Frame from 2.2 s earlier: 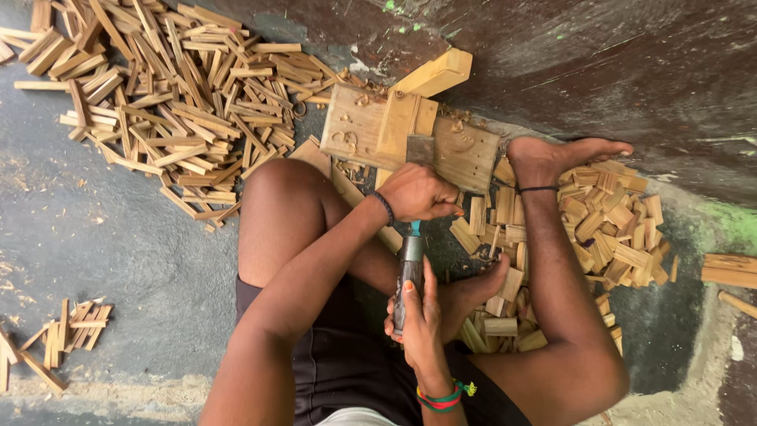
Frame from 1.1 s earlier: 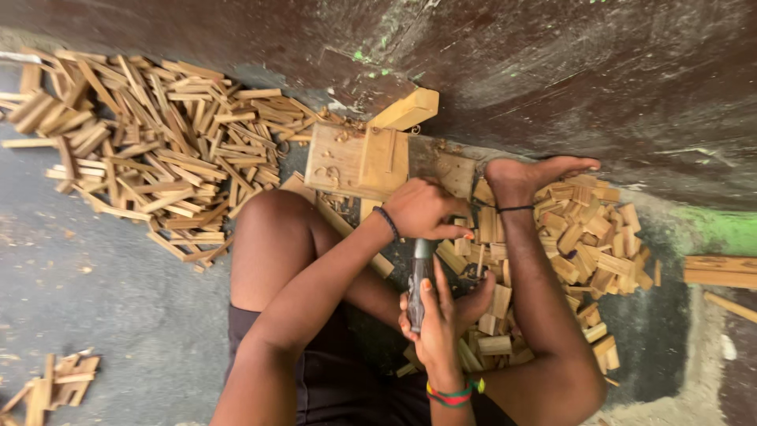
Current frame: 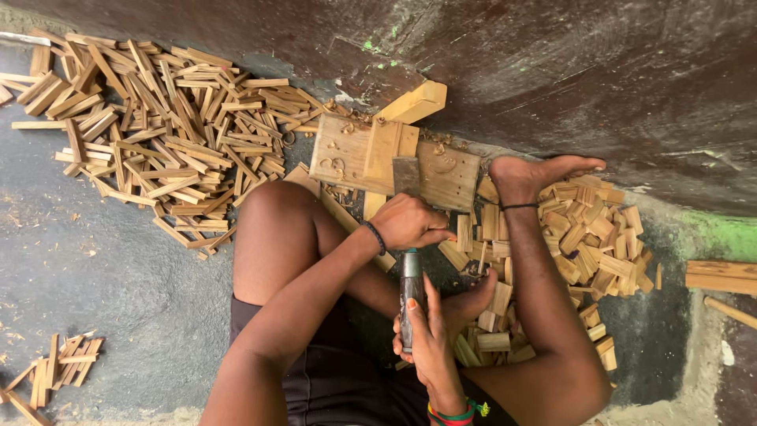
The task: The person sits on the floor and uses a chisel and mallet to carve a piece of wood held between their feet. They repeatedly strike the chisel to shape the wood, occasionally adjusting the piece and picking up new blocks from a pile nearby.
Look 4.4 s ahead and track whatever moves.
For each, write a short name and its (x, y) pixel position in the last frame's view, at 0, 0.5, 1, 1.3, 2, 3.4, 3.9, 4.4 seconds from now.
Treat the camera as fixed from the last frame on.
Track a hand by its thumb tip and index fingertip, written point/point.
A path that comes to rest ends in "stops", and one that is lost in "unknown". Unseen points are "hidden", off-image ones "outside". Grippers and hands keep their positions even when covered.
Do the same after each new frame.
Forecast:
wide chisel with teal blade and dark handle: (410, 251) (407, 242) (406, 213) (414, 206) (413, 218) (412, 238) (420, 250) (435, 257)
left hand: (451, 237)/(434, 231) (448, 230)/(425, 222) (448, 206)/(431, 196) (458, 197)/(439, 190) (453, 205)/(428, 200) (392, 166)/(383, 138) (405, 164)/(389, 132) (470, 263)/(460, 242)
right hand: (411, 301)/(420, 273) (403, 293)/(414, 265) (398, 261)/(409, 237) (418, 256)/(419, 232) (416, 266)/(420, 244) (413, 286)/(416, 266) (422, 302)/(429, 277) (435, 303)/(437, 278)

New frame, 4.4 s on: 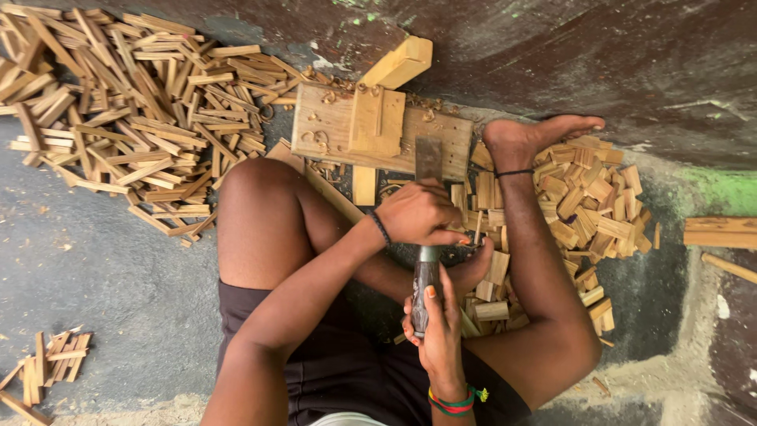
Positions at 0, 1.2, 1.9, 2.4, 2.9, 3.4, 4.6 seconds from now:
wide chisel with teal blade and dark handle: (429, 239) (396, 226) (392, 215) (388, 189) (457, 218) (445, 223) (434, 218)
thin wooden strip: (380, 112) (380, 112) (380, 112) (380, 112) (380, 112) (377, 134) hidden
left hand: (465, 244)/(454, 222) (443, 211)/(419, 210) (440, 199)/(424, 200) (435, 180)/(411, 176) (387, 152)/(361, 122) (360, 144)/(350, 132) (9, 396)/outside
right hand: (430, 285)/(432, 260) (393, 281)/(398, 257) (385, 265)/(387, 248) (379, 237)/(377, 228) (441, 262)/(439, 254) (433, 268)/(435, 255) (434, 252)/(429, 245)

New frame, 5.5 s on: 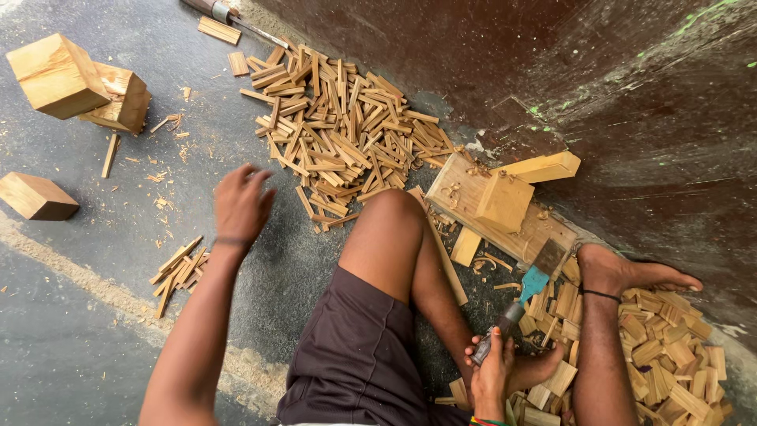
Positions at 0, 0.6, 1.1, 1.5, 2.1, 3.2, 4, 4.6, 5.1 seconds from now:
wide chisel with teal blade and dark handle: (522, 301) (519, 302) (521, 305) (520, 304) (520, 306) (493, 303) stops
thin wooden strip: hidden hidden (460, 187) (511, 200) (513, 191) (514, 199) stops
left hand: (274, 189)/(265, 175) (321, 145)/(319, 147) (451, 202)/(448, 187) (510, 209)/(493, 203) (520, 200)/(499, 199) (501, 220)/(514, 203) (501, 227)/(519, 181) (547, 330)/(535, 308) (541, 317)/(526, 304)
right hand: (497, 329)/(495, 329) (495, 332)/(493, 331) (490, 334)/(490, 333) (490, 333)/(489, 337) (487, 333)/(489, 336) (461, 334)/(468, 334) (472, 335)/(475, 332) (483, 356)/(471, 350) (487, 352)/(472, 343)

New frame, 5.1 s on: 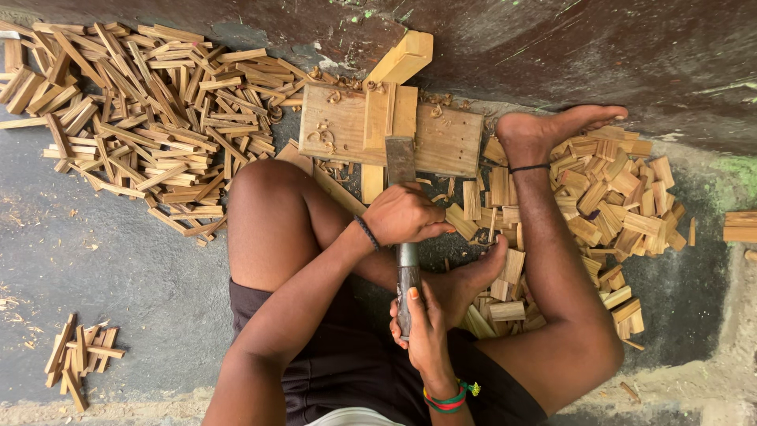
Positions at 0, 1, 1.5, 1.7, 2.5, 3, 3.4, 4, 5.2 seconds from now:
wide chisel with teal blade and dark handle: (406, 235) (405, 234) (403, 218) (402, 192) (409, 225) (414, 235) (410, 232) (406, 232) (399, 223)
left hand: (451, 233)/(434, 224) (446, 226)/(427, 216) (443, 210)/(428, 202) (443, 177)/(429, 170) (458, 206)/(438, 197) (457, 216)/(442, 209) (452, 210)/(433, 207) (446, 208)/(419, 201) (441, 201)/(414, 193)
right hand: (413, 289)/(400, 280) (413, 284)/(400, 284) (399, 268)/(396, 272) (399, 235)/(396, 242) (412, 275)/(403, 278) (423, 283)/(414, 285) (423, 281)/(413, 284) (411, 280)/(405, 285) (398, 274)/(394, 276)

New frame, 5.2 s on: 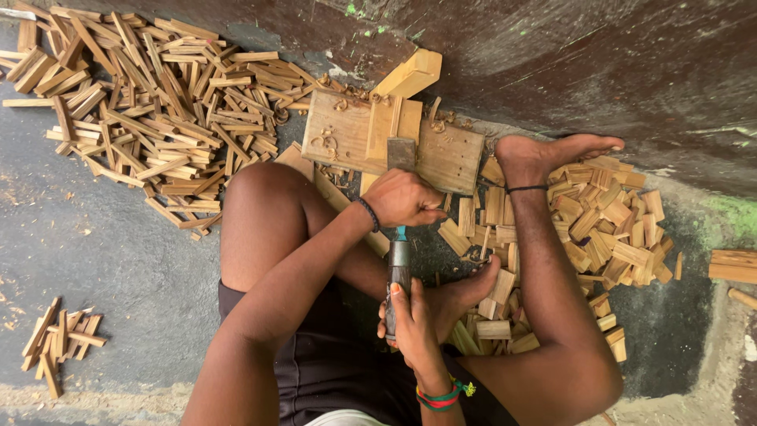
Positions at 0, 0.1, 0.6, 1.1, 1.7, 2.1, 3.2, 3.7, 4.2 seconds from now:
wide chisel with teal blade and dark handle: (400, 237) (401, 236) (403, 217) (396, 190) (441, 207) (451, 235) (404, 201) (405, 204) (395, 194)
left hand: (442, 217)/(416, 208) (441, 216)/(416, 206) (443, 197)/(422, 188) (444, 171)/(422, 163) (386, 152)/(374, 144) (398, 143)/(385, 104) (448, 180)/(425, 177) (450, 177)/(428, 174) (442, 169)/(427, 164)
right hand: (396, 286)/(391, 289) (395, 285)/(391, 288) (396, 266)/(393, 271) (386, 231)/(384, 241) (435, 257)/(424, 253) (435, 277)/(432, 277) (402, 246)/(398, 253) (393, 245)/(392, 246) (391, 228)/(382, 235)

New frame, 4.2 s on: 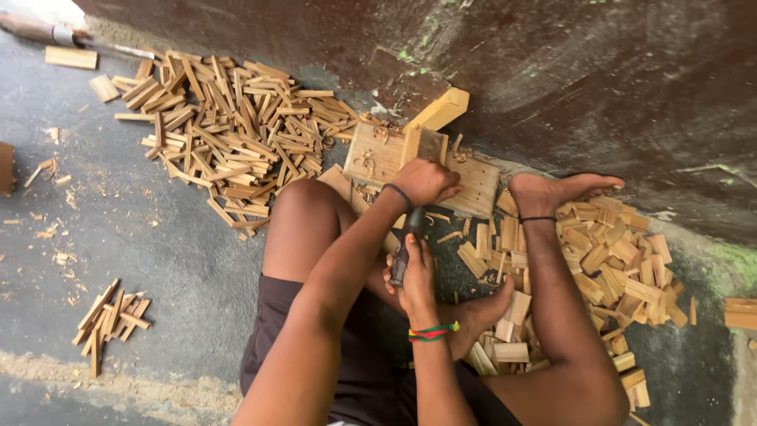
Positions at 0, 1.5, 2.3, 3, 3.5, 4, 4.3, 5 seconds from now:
wide chisel with teal blade and dark handle: (416, 209) (438, 247) (442, 253) (451, 261) (428, 255) (427, 251) stops
left hand: (458, 189)/(445, 185) (413, 171)/(404, 149) (410, 174)/(413, 151) (433, 179)/(416, 135) (466, 243)/(449, 237) (464, 231)/(443, 230) (461, 232)/(437, 229) (461, 227)/(444, 225)
right hand: (412, 237)/(404, 245) (434, 290)/(427, 289) (427, 302)/(455, 279) (445, 311)/(462, 290) (437, 306)/(442, 284) (436, 304)/(440, 281) (427, 303)/(434, 281) (429, 301)/(437, 276)

